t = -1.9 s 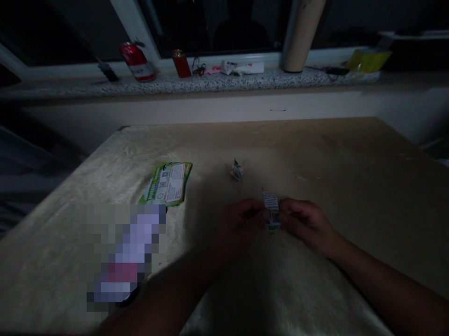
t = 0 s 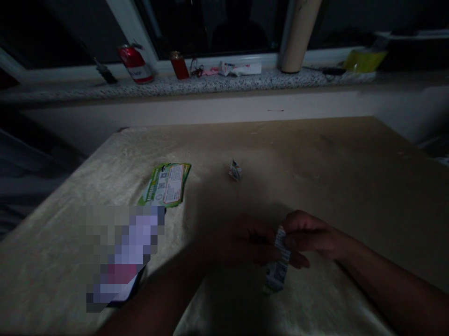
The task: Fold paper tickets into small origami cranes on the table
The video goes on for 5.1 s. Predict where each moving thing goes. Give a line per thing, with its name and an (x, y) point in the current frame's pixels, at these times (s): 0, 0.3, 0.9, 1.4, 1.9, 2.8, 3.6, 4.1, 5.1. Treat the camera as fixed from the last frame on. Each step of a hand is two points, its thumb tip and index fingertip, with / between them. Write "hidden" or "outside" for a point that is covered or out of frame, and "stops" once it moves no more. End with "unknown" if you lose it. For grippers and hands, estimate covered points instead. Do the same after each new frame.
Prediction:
origami crane folded from a ticket: (278, 262) (281, 273) (273, 222) (270, 217) (262, 211) (261, 210) (267, 207) (265, 206) (263, 208)
right hand: (284, 243)/(290, 263) (285, 249)/(300, 265) (275, 225)/(279, 243) (273, 224)/(281, 244) (275, 223)/(273, 225) (270, 231)/(266, 229) (268, 220)/(263, 209) (270, 220)/(260, 217) (269, 212)/(271, 225)

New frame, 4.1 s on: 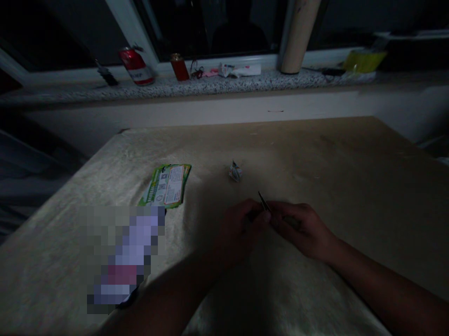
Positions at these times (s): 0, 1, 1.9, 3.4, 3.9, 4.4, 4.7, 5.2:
origami crane folded from a ticket: (265, 207) (263, 209) (263, 207) (262, 203) (260, 189) (252, 174) (249, 168) (248, 169)
left hand: (268, 213)/(269, 220) (261, 215)/(260, 222) (267, 213)/(253, 217) (266, 213)/(255, 206) (259, 206)/(254, 200) (251, 204)/(249, 186) (247, 200)/(242, 183) (248, 200)/(241, 180)
right hand: (270, 221)/(260, 218) (269, 213)/(271, 226) (268, 215)/(275, 229) (269, 211)/(272, 223) (267, 187)/(274, 200) unknown

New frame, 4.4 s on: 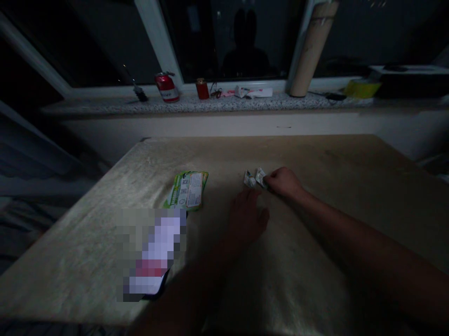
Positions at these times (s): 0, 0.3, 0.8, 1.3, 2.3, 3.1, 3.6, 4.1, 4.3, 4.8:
printed paper ticket: hidden hidden hidden hidden hidden (191, 186) (215, 182) (274, 194) (280, 203) (285, 214)
left hand: (265, 210)/(262, 194) (260, 207)/(255, 190) (261, 207)/(254, 188) (238, 205)/(237, 199) (181, 207)/(187, 208) (186, 204)/(184, 202) (217, 188)/(210, 194) (268, 188)/(256, 179) (273, 193)/(271, 197) (275, 205)/(275, 210)

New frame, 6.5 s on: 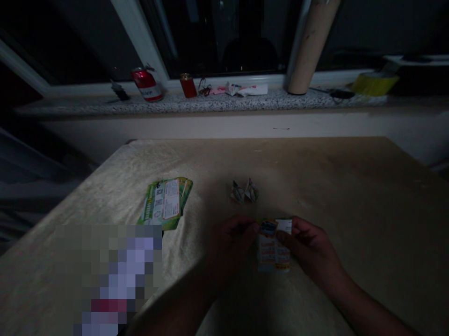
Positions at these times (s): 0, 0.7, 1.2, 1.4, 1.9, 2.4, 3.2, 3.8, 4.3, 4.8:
right hand: (276, 232)/(276, 235) (276, 232)/(277, 237) (275, 233)/(277, 240) (275, 233)/(275, 238) (274, 233)/(274, 235) (274, 235)/(272, 235) (272, 237)/(270, 230) (276, 231)/(278, 220) (280, 232)/(273, 237) (279, 227)/(278, 241)

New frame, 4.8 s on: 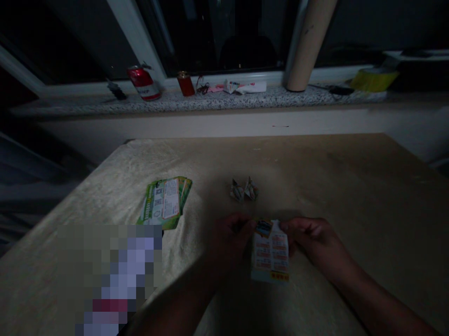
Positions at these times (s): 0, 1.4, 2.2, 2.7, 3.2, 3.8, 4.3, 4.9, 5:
printed paper ticket: (270, 251) (268, 241) (270, 245) (270, 236) (272, 245) stops
left hand: (256, 222)/(256, 226) (249, 215)/(250, 219) (252, 216)/(249, 224) (263, 226)/(263, 228) (260, 226)/(260, 226) (259, 227)/(258, 231) stops
right hand: (279, 225)/(278, 239) (274, 238)/(277, 263) (283, 239)/(275, 235) (275, 234)/(267, 223) (273, 236)/(269, 227) (274, 236)/(265, 228) stops

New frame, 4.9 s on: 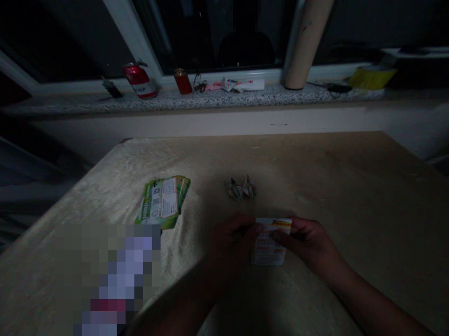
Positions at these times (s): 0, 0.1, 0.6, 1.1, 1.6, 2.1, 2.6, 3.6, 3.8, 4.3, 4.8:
left hand: (259, 226)/(259, 229) (259, 226)/(259, 229) (260, 225)/(259, 228) (262, 229)/(261, 229) (260, 226)/(260, 226) (263, 227)/(262, 226) (262, 231)/(263, 222) (256, 237)/(256, 219) (254, 244)/(255, 222) (259, 256)/(261, 231) (260, 263)/(264, 231)
right hand: (271, 234)/(264, 227) (272, 235)/(265, 227) (271, 235)/(265, 227) (272, 235)/(269, 228) (269, 239)/(270, 224) (269, 238)/(270, 225) (270, 237)/(271, 223) (273, 237)/(271, 209) stops

